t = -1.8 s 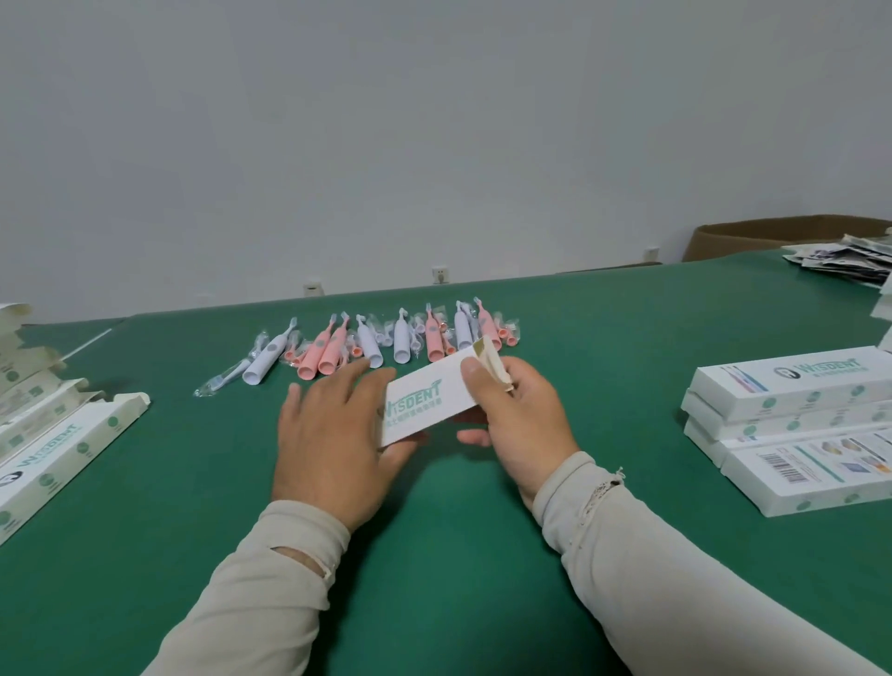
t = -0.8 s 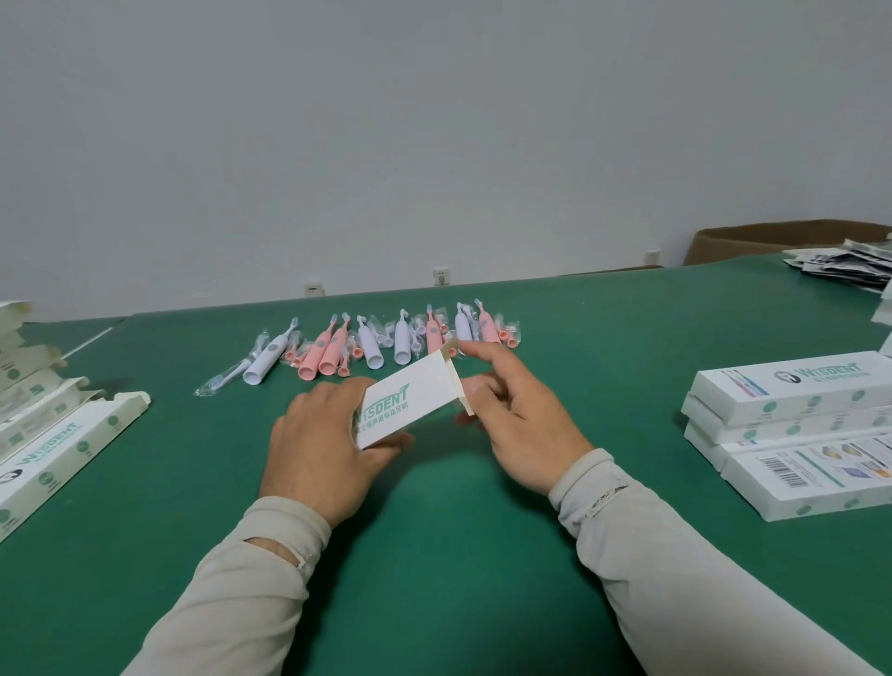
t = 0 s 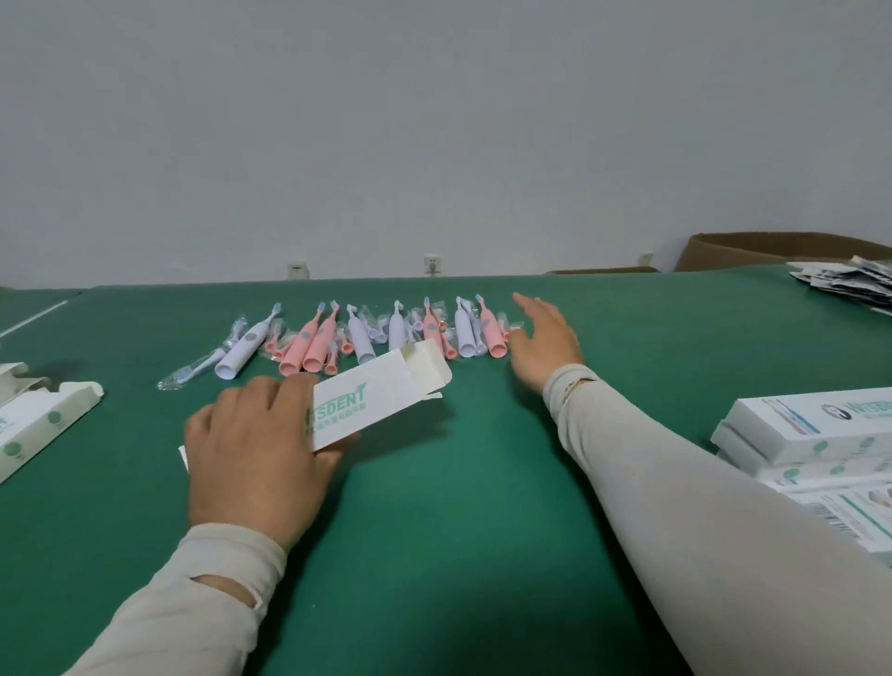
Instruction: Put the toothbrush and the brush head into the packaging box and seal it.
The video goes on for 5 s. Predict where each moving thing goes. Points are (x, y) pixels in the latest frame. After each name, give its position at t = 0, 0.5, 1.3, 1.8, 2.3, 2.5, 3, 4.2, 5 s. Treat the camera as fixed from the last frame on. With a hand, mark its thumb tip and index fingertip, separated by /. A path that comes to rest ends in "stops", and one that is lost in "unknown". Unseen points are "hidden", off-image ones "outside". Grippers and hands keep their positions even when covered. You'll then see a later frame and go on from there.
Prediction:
white Wisdent packaging box: (309, 417) (311, 419) (349, 462) (354, 439) (366, 450) (341, 441) (352, 446) (379, 429) (387, 437)
pink electric toothbrush: (491, 329) (493, 315) (530, 442) (613, 368) (515, 433) (472, 432) (487, 453) hidden hidden
left hand: (343, 447)/(305, 405) (323, 460)/(305, 405) (411, 495)/(351, 436) (406, 472)/(356, 423) (417, 478)/(375, 426) (396, 470)/(349, 421) (405, 472)/(363, 415) (344, 467)/(335, 419) (353, 466)/(348, 418)
right hand: (517, 331)/(513, 297) (503, 324)/(495, 319) (523, 430)/(536, 434) (556, 358)/(554, 367) (480, 413)/(478, 448) (555, 381)/(563, 376) (485, 441)/(478, 437) (509, 418)/(510, 395) (485, 450)/(457, 438)

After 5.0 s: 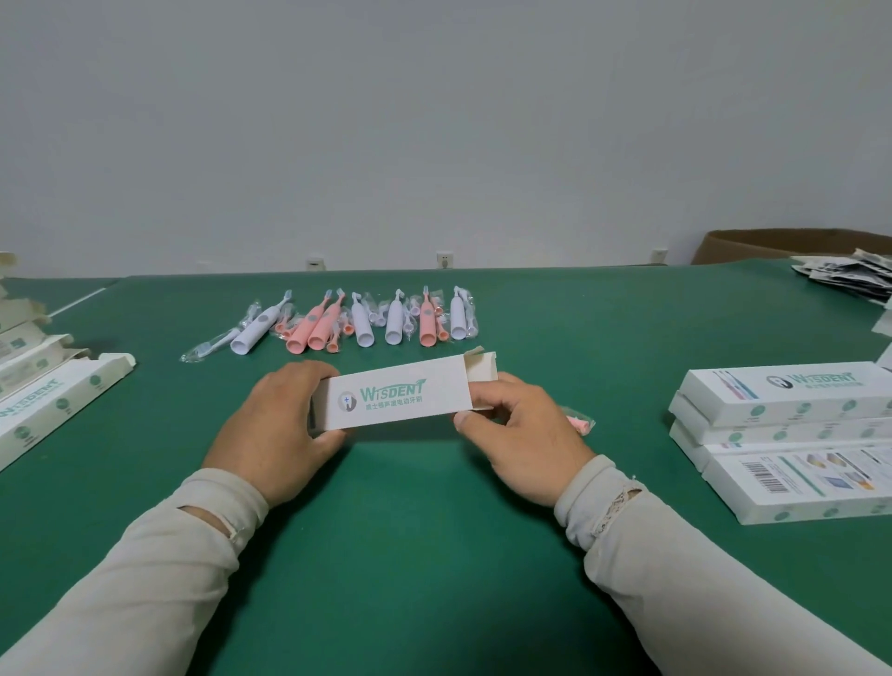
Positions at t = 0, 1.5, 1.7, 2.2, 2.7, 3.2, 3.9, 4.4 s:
white Wisdent packaging box: (371, 397) (379, 398) (382, 397) (388, 400) (395, 407) (378, 396) (381, 399) (390, 402)
wrapped pink brush head: hidden (512, 364) (516, 362) (496, 387) hidden hidden hidden hidden
wrapped pink brush head: (574, 421) hidden hidden hidden hidden (547, 400) (530, 365) (497, 381)
left hand: (344, 425)/(340, 382) (350, 423)/(343, 374) (351, 424)/(345, 375) (358, 428)/(353, 380) (363, 430)/(359, 383) (352, 423)/(343, 380) (359, 425)/(347, 381) (363, 428)/(355, 382)
right hand: (456, 410)/(427, 394) (513, 352)/(528, 333) (521, 350)/(537, 337) (500, 378)/(490, 383) (502, 390)/(497, 384) (553, 410)/(555, 410) (528, 362)/(533, 317) (508, 361)/(492, 348)

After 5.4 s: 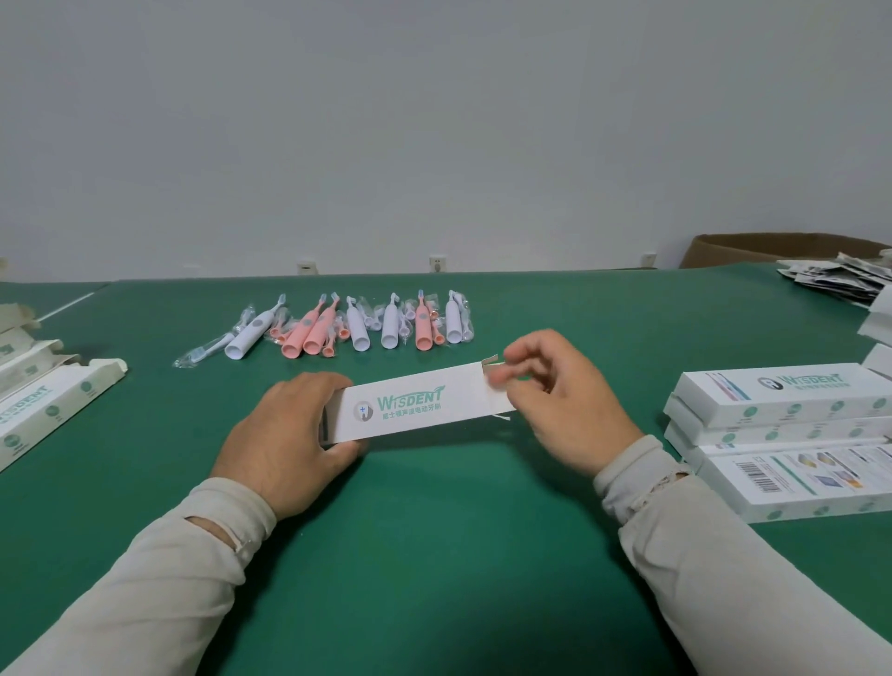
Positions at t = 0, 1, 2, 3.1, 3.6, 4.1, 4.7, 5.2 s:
white Wisdent packaging box: (387, 406) (385, 398) (389, 395) (743, 457) (744, 443) (756, 456) stops
white Wisdent packaging box: (45, 406) (45, 406) (45, 406) (45, 406) (45, 406) (45, 406) (45, 406) outside
left hand: (366, 434)/(354, 390) (361, 432)/(351, 389) (368, 433)/(355, 387) (795, 503)/(767, 453) (792, 472)/(781, 461) (485, 374)/(480, 384) (280, 487)/(271, 480) (4, 457)/outside
right hand: (509, 389)/(501, 362) (489, 376)/(502, 340) (489, 368)/(479, 365) unknown

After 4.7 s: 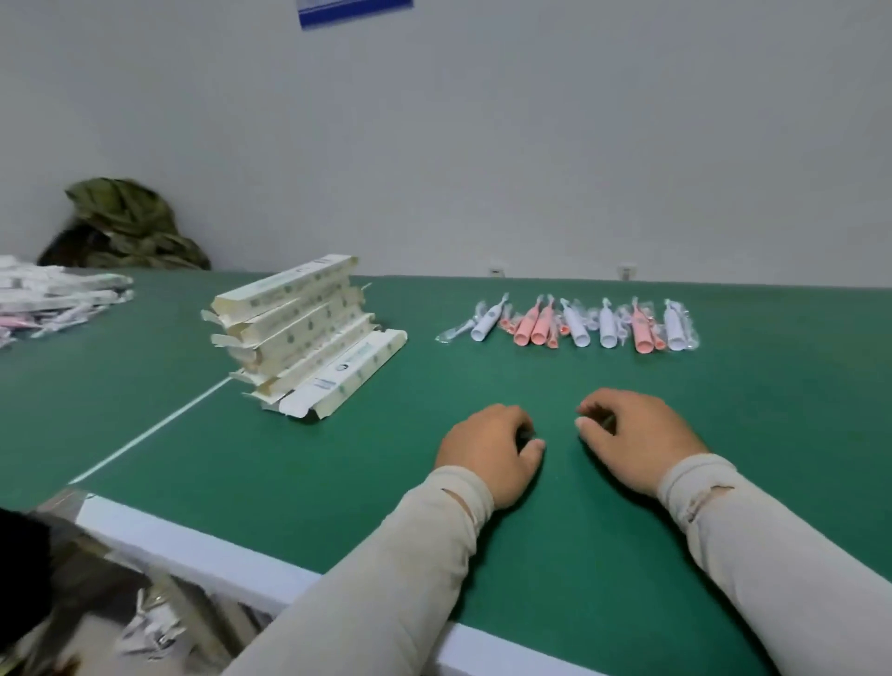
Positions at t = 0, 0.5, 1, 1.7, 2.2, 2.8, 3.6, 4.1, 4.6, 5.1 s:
white Wisdent packaging box: (346, 372) (366, 373) (402, 387) (565, 316) (555, 352) (548, 356) (532, 365) (557, 331) (508, 360) (534, 351)
left hand: (537, 436)/(525, 431) (376, 379)/(347, 372) (449, 399)/(396, 380) (622, 341)/(624, 344) (612, 360)/(614, 349) (606, 321)/(621, 330) (607, 331)/(606, 362) (599, 321)/(626, 330) (560, 315)/(581, 316) (614, 331)/(622, 337)
right hand: (577, 424)/(576, 421) (584, 431)/(583, 440) (590, 427)/(592, 438) (628, 378)/(609, 385) (674, 359)/(636, 371) (627, 388)/(599, 395) (626, 387)/(635, 382) (657, 368)/(629, 388) (627, 384)/(637, 381) (623, 392)/(640, 388)

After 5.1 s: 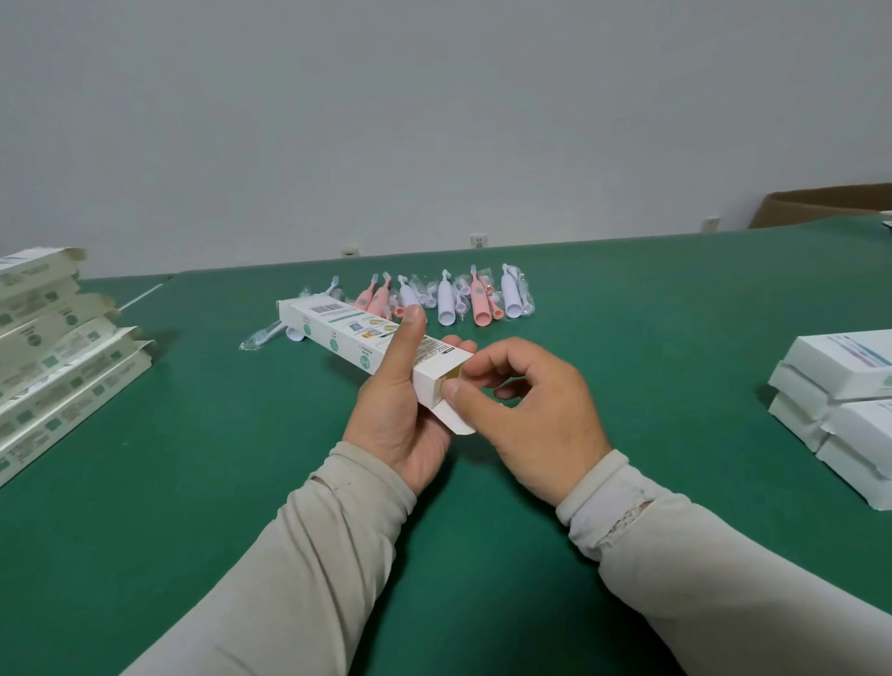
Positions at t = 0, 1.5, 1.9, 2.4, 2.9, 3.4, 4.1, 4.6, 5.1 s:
white Wisdent packaging box: (371, 343) (382, 350) (402, 354) (400, 344) (493, 342) (445, 365) (388, 378) (372, 383) (373, 379)
wrapped white brush head: (525, 291) (525, 291) (525, 291) (525, 291) (525, 291) (525, 291) (525, 291) (525, 291) (554, 317)
left hand: (427, 312)/(443, 317) (412, 307)/(447, 315) (408, 304)/(464, 345) (412, 309)/(465, 357) (448, 397)/(440, 361) (487, 392)/(445, 350) (434, 388)/(409, 343) (410, 401)/(385, 358) (409, 398)/(388, 356)
right hand: (447, 388)/(464, 380) (449, 393)/(445, 384) (458, 401)/(479, 389) (459, 403)/(493, 405) (534, 312)/(533, 295) (531, 323)/(520, 322) (553, 337)/(539, 322) (514, 267)/(499, 262) (510, 287)/(511, 283)

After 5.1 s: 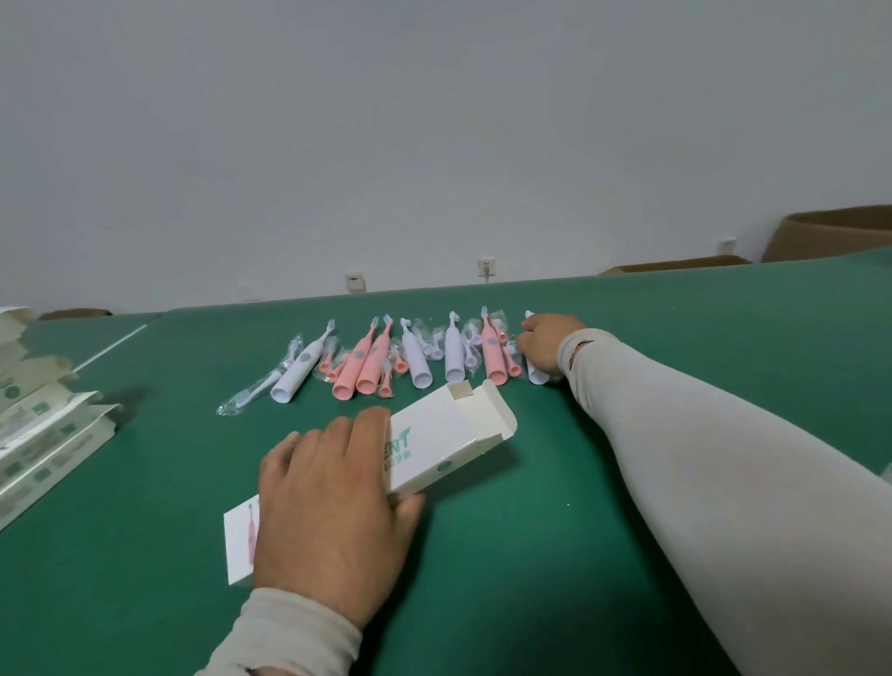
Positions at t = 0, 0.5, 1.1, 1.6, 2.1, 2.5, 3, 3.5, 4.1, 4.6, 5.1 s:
white Wisdent packaging box: (365, 478) (392, 509) (382, 498) (362, 491) (389, 500) (383, 503) (384, 496) (363, 491) (383, 498) (394, 503) (418, 474)
white electric toothbrush: (534, 354) (599, 512) (590, 530) (676, 471) (703, 469) (700, 478) (667, 628) (566, 502) (544, 554) (552, 557) (562, 456)
wrapped white brush head: (594, 407) (651, 467) (675, 543) (699, 620) stops
left hand: (410, 500)/(384, 448) (456, 519)/(417, 466) (472, 514)/(414, 435) (443, 504)/(403, 435) (471, 518)/(430, 437) (474, 515)/(428, 445) (481, 507)/(427, 437) (453, 495)/(402, 430) (472, 514)/(429, 440) (485, 528)/(445, 439) (432, 511)/(365, 476)
right hand: (527, 339)/(528, 331) (624, 481)/(609, 492) (590, 506)/(526, 482) (623, 423)/(606, 376) (578, 455)/(543, 407) (577, 468)/(541, 426) (615, 510)/(559, 361) (652, 408)/(646, 384) (568, 477)/(549, 465) (558, 485)/(527, 492) (603, 458)/(573, 441)

